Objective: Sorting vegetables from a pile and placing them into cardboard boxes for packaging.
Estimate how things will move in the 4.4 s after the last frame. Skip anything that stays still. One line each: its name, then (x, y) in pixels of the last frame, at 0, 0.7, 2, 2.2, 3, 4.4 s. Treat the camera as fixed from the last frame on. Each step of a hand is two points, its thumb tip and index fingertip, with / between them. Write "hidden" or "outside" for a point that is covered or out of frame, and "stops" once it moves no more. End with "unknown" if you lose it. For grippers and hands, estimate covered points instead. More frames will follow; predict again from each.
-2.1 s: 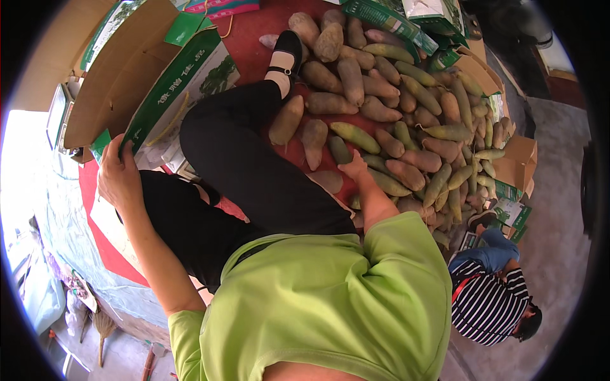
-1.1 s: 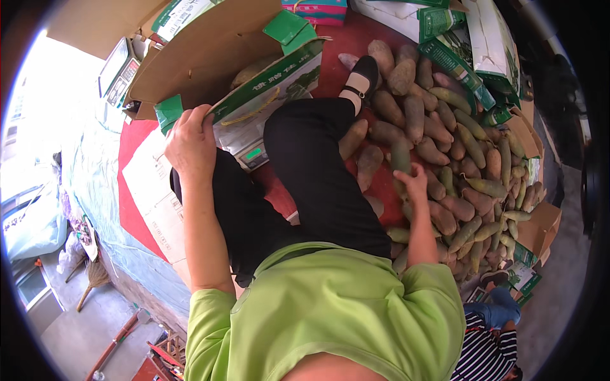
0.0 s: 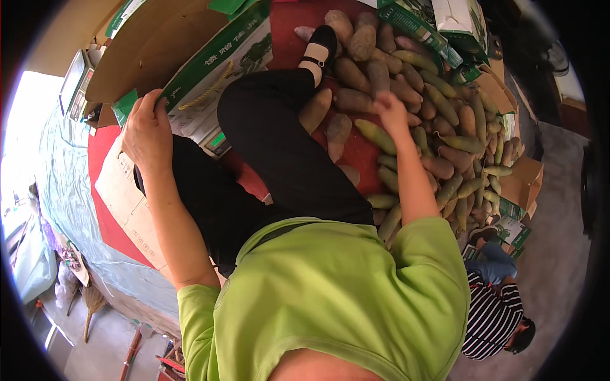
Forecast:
long green radish: (390, 179) (390, 179) (380, 177) (369, 149) (149, 45) hidden
open green and white cardboard box: (186, 62) (194, 55) (171, 80) (171, 80) (163, 89) (182, 72)
left hand: (160, 99)/(158, 91) (155, 97)/(151, 87) (148, 100)/(139, 92) (146, 101)/(137, 94) (134, 105)/(129, 102) (130, 104)/(127, 101)
right hand: (373, 103)/(376, 96) (365, 175)/(367, 170) (384, 193)/(391, 177) (374, 164)/(381, 152) (212, 0)/outside (366, 153)/(370, 144)

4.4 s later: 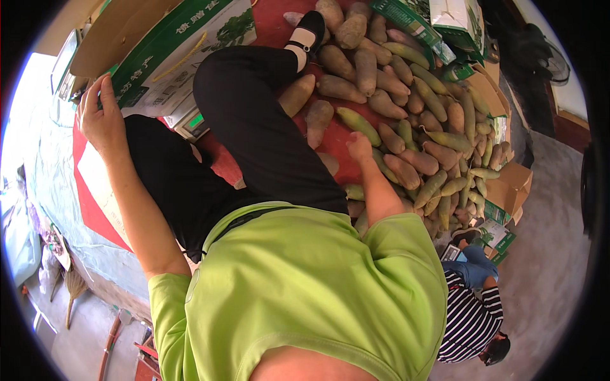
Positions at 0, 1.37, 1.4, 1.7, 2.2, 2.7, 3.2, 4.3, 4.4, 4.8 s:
light yellow-green radish: (358, 125) (345, 132) (348, 129) (376, 119) outside (147, 34) hidden hidden hidden hidden
open green and white cardboard box: (162, 48) (145, 54) (144, 55) (143, 58) (139, 61) (138, 62) (147, 62) (162, 48) (162, 48) (167, 44)
left hand: (109, 78)/(107, 75) (119, 73)/(116, 71) (119, 73)/(117, 71) (122, 76)/(120, 75) (121, 76)/(121, 73) (120, 77)/(120, 74) (116, 76)/(114, 74) (109, 80)/(109, 76) (108, 81)/(107, 77) (114, 78)/(114, 76)
right hand: (348, 143)/(353, 135) (348, 137)/(346, 122) (350, 136)/(350, 120) (376, 114)/(390, 104) outside (149, 16)/outside (332, 70)/(332, 62) (316, 157)/(317, 153) (314, 154)/(314, 150) (313, 146)/(314, 142)

